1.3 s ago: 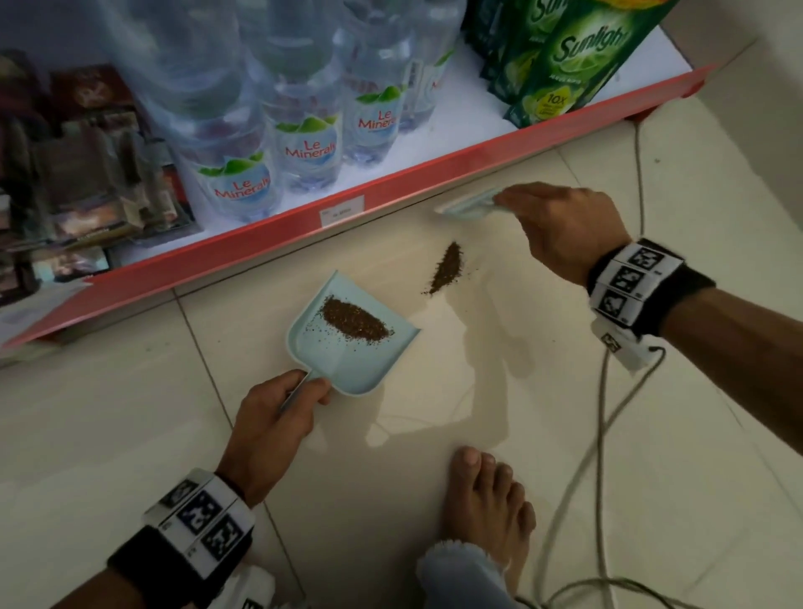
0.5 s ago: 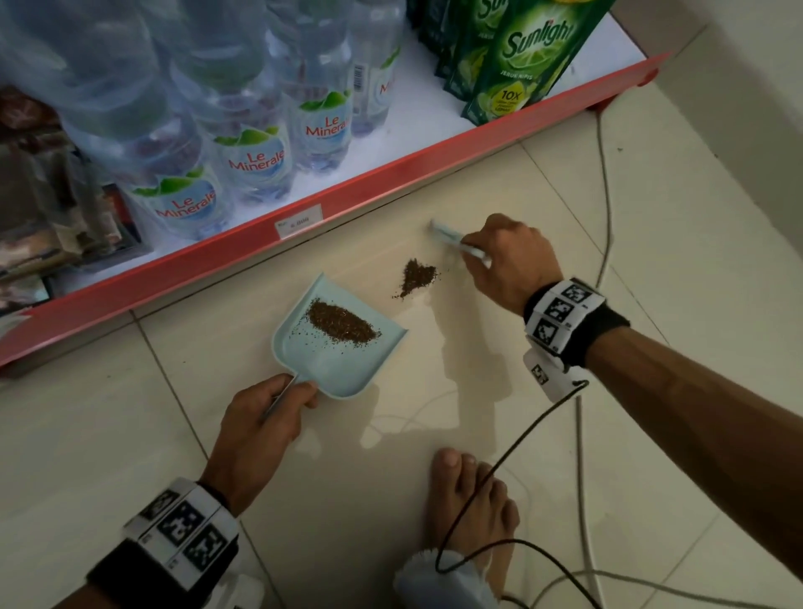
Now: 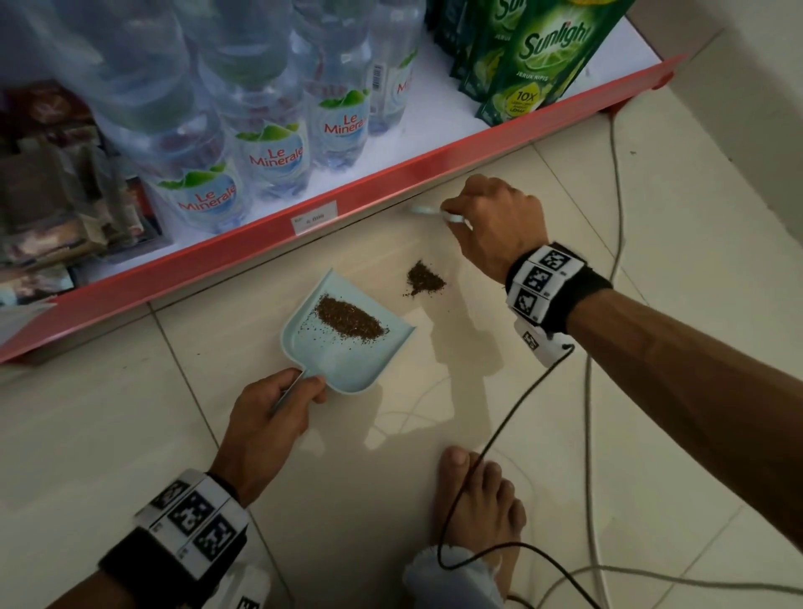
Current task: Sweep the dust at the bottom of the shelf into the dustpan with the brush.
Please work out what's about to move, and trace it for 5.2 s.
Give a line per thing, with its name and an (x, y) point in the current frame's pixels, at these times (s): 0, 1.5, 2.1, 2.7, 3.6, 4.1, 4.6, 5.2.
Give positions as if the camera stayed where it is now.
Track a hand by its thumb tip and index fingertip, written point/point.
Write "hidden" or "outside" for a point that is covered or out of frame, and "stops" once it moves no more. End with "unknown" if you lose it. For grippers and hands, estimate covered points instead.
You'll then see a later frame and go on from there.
light blue dustpan: (344, 337) (355, 345) (395, 330) (416, 312) (415, 317) (393, 327) (370, 333) (361, 346)
light blue hand brush: (434, 213) (443, 228) (492, 231) (458, 272) (454, 296) (468, 224) (470, 239) (465, 267)
left hand: (315, 377)/(319, 404) (326, 384)/(327, 410) (374, 358)/(368, 386) (398, 334)/(393, 360) (403, 341)/(404, 366) (375, 352)/(370, 383) (348, 364)/(346, 394) (334, 379)/(335, 400)
right hand: (450, 212)/(451, 214) (459, 230)/(454, 229) (508, 241)/(502, 229) (476, 258)/(478, 267) (452, 293)/(451, 302) (484, 225)/(486, 233) (500, 243)/(490, 242) (489, 269)/(494, 284)

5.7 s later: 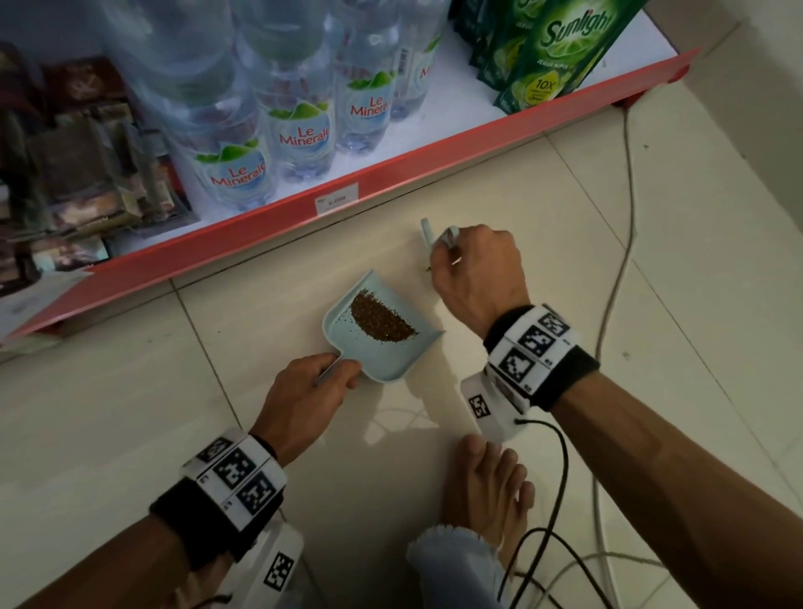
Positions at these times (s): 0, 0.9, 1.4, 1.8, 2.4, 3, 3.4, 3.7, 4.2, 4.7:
light blue dustpan: (379, 329) (376, 333) (367, 331) (381, 324) (379, 328) (401, 330) (416, 318) (417, 319) (412, 323) (407, 327)
light blue hand brush: (434, 239) (444, 237) (465, 260) (466, 254) (433, 247) (482, 233) (456, 276) (460, 254) (453, 260) (448, 261)
left hand: (353, 358)/(353, 382) (351, 364)/(345, 389) (340, 360)/(339, 391) (355, 354)/(353, 378) (352, 358)/(349, 385) (377, 357)/(369, 384) (398, 338)/(388, 363) (398, 340)/(388, 365) (391, 344)/(385, 368) (387, 349)/(381, 372)
right hand: (443, 240)/(450, 271) (478, 238)/(464, 231) (509, 266)/(490, 253) (489, 263)/(486, 271) (467, 253)/(447, 249) (512, 238)/(499, 237) (471, 286)/(475, 293) (481, 246)/(492, 261) (469, 250)/(478, 266) (467, 252)/(477, 267)

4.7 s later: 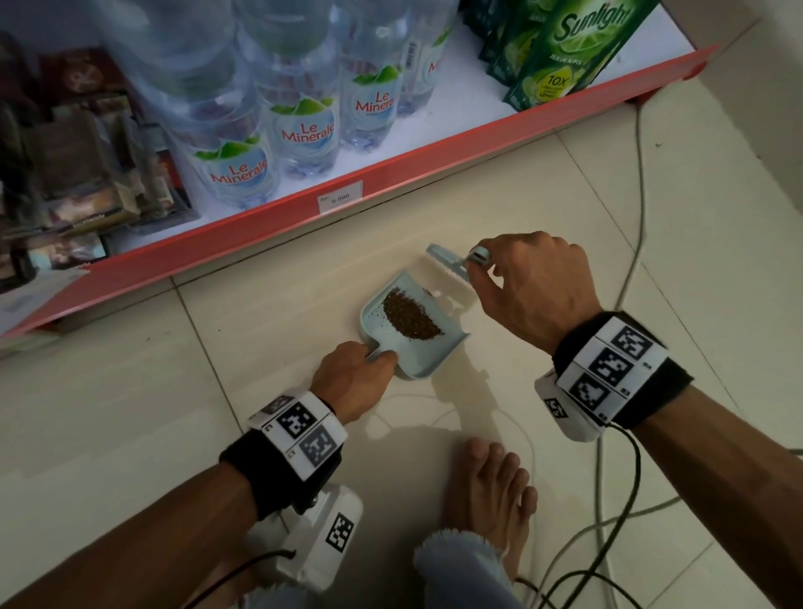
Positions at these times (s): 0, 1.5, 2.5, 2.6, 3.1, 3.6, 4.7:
light blue dustpan: (410, 328) (398, 336) (383, 342) (383, 339) (380, 340) (373, 342) (293, 342)
light blue hand brush: (453, 262) (419, 304) (397, 307) (410, 271) (413, 266) (401, 275) (293, 315)
left hand: (389, 350)/(382, 373) (376, 359)/(369, 382) (361, 364)/(357, 386) (360, 364)/(356, 385) (356, 366)/(352, 386) (349, 368)/(347, 388) (269, 379)/(275, 411)
right hand: (473, 254)/(483, 269) (436, 285)/(436, 297) (420, 283)/(417, 292) (434, 256)/(432, 264) (437, 253)/(433, 259) (428, 261)/(419, 267) (298, 293)/(324, 305)

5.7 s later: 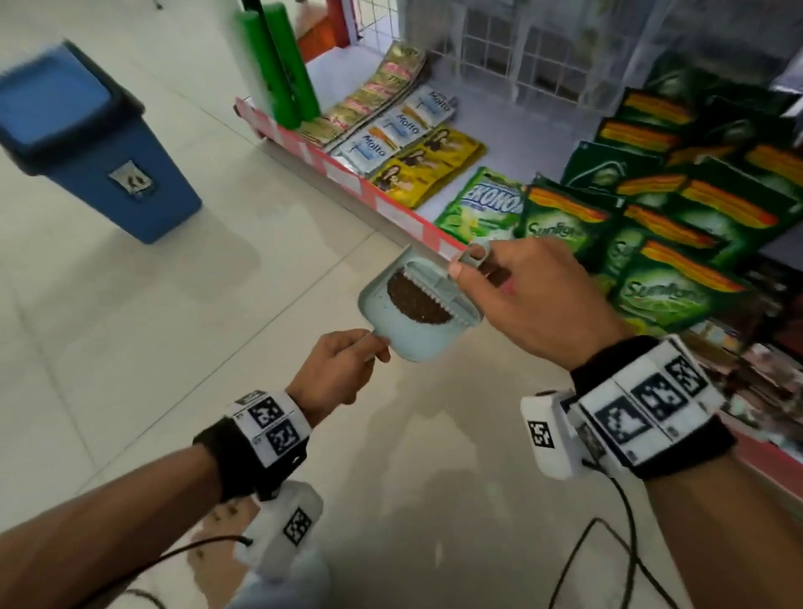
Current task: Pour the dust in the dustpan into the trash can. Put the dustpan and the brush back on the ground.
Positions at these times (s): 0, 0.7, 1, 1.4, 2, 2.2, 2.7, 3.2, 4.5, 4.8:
light blue dustpan: (417, 309) (254, 182) (127, 154) (24, 102) outside (11, 91) (3, 72) outside (8, 128) outside
light blue hand brush: (445, 284) (242, 124) (88, 89) outside outside outside outside outside outside outside
blue trash can swing lid: (48, 98) (48, 98) (48, 98) (48, 98) (5, 63) (15, 70) (13, 70) outside (9, 81) (9, 81)
left hand: (383, 339)/(382, 363) (242, 214)/(243, 235) (127, 185)/(137, 204) (42, 121)/(50, 133) (13, 113)/outside (26, 118)/(22, 122) outside outside outside outside
right hand: (454, 260)/(483, 296) (257, 86)/(271, 112) (102, 53)/(127, 80) (4, 3)/(25, 26) outside/(30, 38) (2, 31)/(33, 50) outside outside outside outside

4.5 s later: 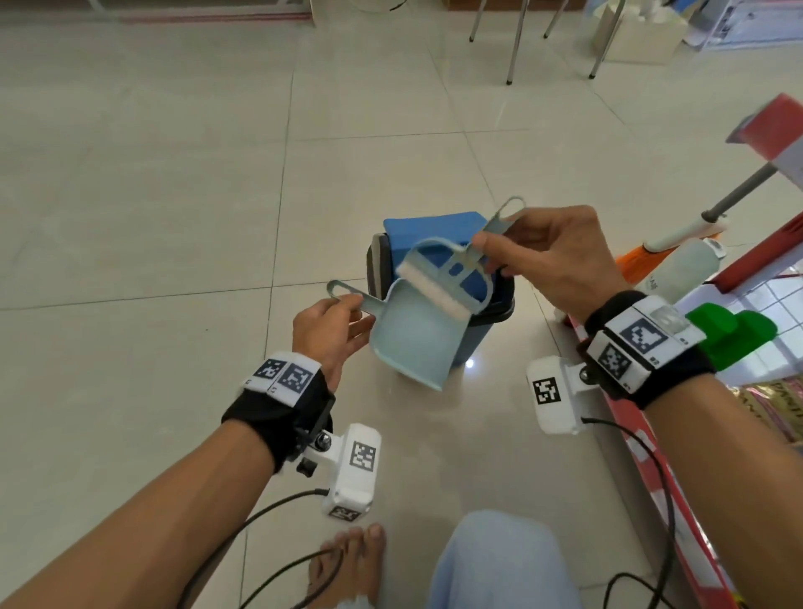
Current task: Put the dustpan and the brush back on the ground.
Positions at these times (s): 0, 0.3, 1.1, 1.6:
light blue dustpan: (418, 331) (350, 359) (314, 349) (319, 348)
light blue hand brush: (453, 270) (369, 335) (320, 349) (324, 347)
left hand: (356, 299)/(361, 303) (312, 291)/(317, 297) (301, 333)/(292, 332) (300, 331)/(287, 321)
right hand: (478, 237)/(480, 241) (360, 286)/(380, 296) (329, 321)/(332, 324) (324, 312)/(348, 294)

